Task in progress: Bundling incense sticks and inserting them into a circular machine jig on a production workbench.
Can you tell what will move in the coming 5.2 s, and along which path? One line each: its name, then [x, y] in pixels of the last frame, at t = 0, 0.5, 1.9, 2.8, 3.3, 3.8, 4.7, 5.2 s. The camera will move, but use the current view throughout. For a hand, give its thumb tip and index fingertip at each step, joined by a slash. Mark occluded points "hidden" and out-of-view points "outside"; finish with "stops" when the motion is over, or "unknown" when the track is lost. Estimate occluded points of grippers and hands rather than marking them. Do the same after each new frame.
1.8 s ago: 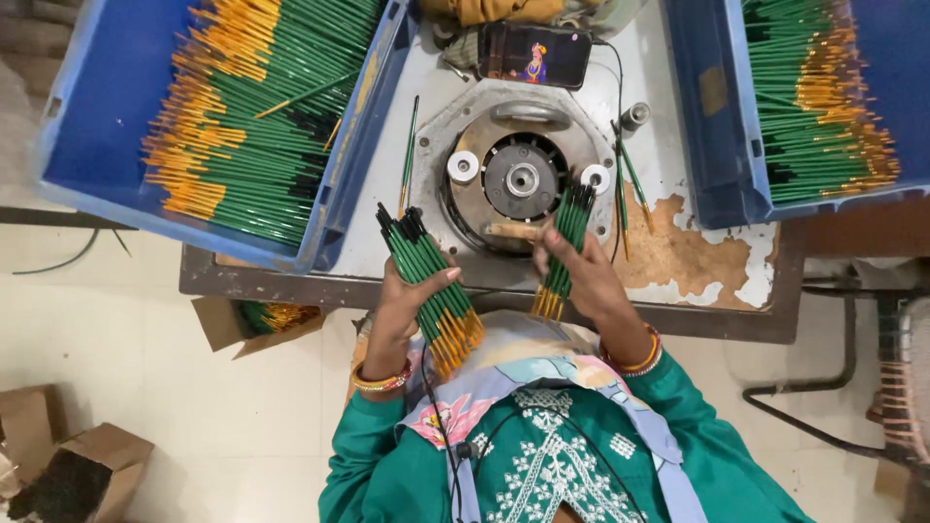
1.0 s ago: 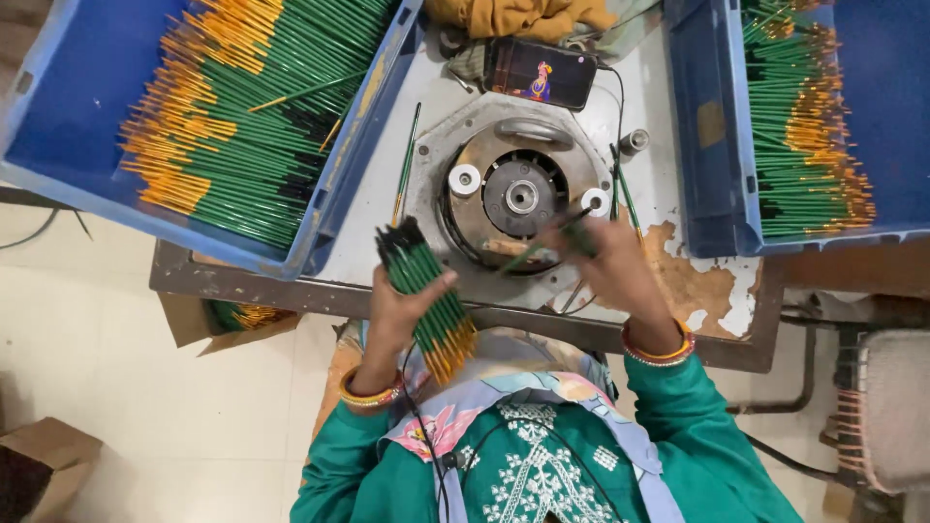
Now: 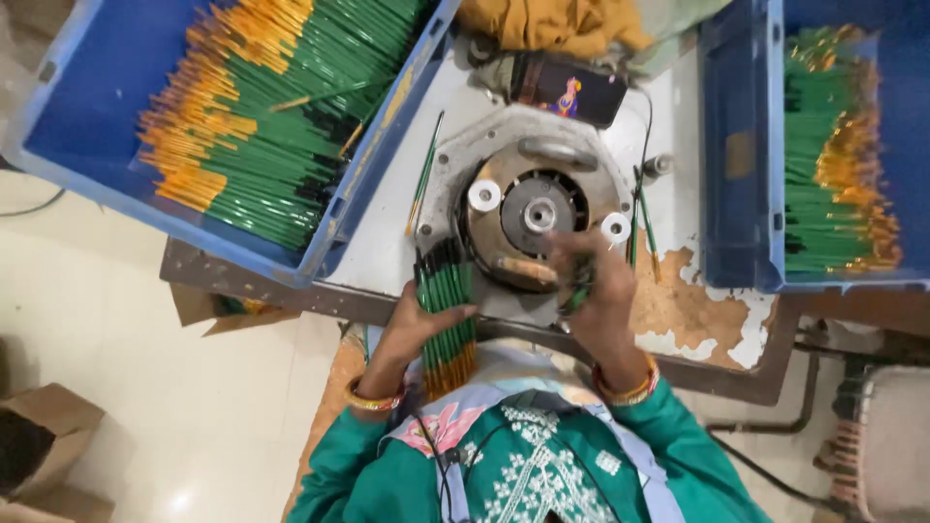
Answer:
large bundle of green sticks with orange tips: [445, 317] [434, 311] [424, 310] [425, 304] [427, 310] [449, 299] [449, 311] [438, 320]
small bundle of green sticks with orange tips: [578, 279] [643, 248] [555, 222] [627, 241] [549, 221] [520, 278] [577, 239] [550, 235]
left hand: [464, 312]/[457, 287] [450, 281]/[447, 277] [442, 287]/[440, 278] [449, 291]/[444, 278] [446, 299]/[441, 289] [475, 304]/[466, 278] [472, 323]/[465, 298] [455, 299]/[452, 289]
right hand: [564, 251]/[557, 228] [610, 231]/[616, 213] [551, 234]/[559, 198] [587, 238]/[592, 222] [544, 228]/[543, 206] [518, 287]/[523, 270] [536, 244]/[545, 230] [551, 243]/[553, 218]

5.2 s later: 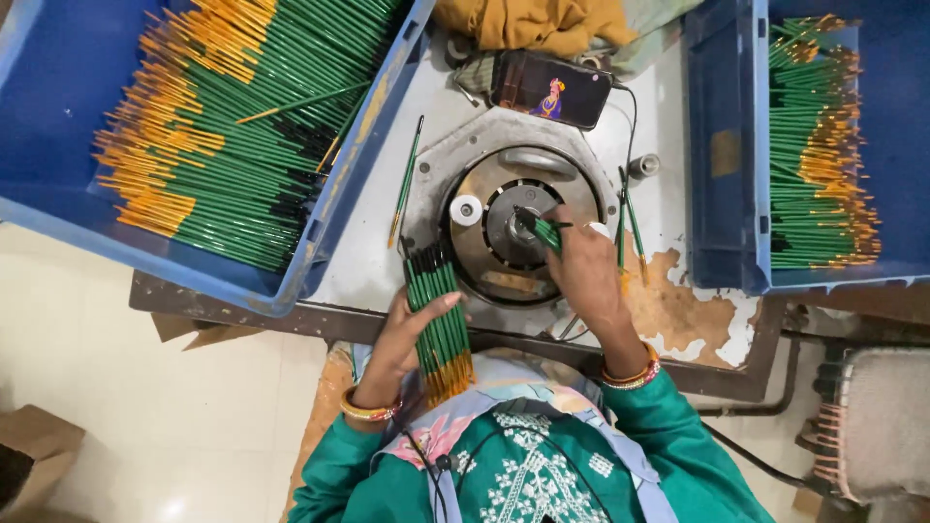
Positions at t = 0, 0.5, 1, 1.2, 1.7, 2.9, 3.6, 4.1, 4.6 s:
large bundle of green sticks with orange tips: [437, 320] [441, 320] [441, 307] [433, 319] [457, 301] [434, 305] [428, 313] [439, 322] [427, 313]
small bundle of green sticks with orange tips: [549, 234] [580, 255] [555, 222] [553, 232] [507, 296] [615, 263] [549, 229] [572, 285] [552, 238]
left hand: [455, 298]/[452, 288] [464, 313]/[458, 292] [460, 301]/[453, 286] [454, 305]/[444, 292] [485, 314]/[481, 285] [463, 304]/[457, 284] [453, 308]/[446, 294] [469, 317]/[461, 296] [447, 297]/[445, 291]
right hand: [551, 242]/[552, 217] [549, 238]/[549, 221] [560, 241]/[566, 213] [548, 236]/[551, 210] [502, 299]/[513, 277] [566, 262]/[577, 248] [545, 239]/[549, 209] [539, 281]/[552, 269] [546, 243]/[550, 213]

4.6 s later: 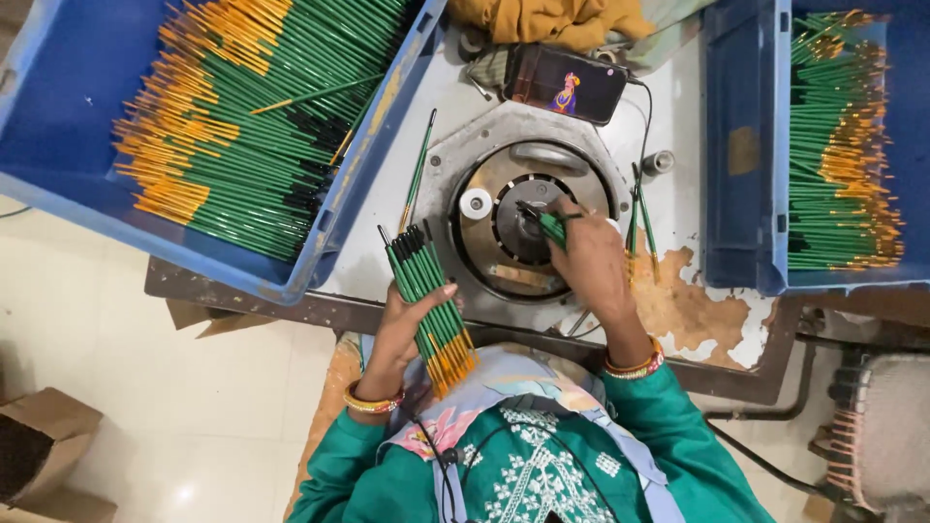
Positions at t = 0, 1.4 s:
left hand: [450, 290]/[448, 284] [458, 307]/[448, 284]

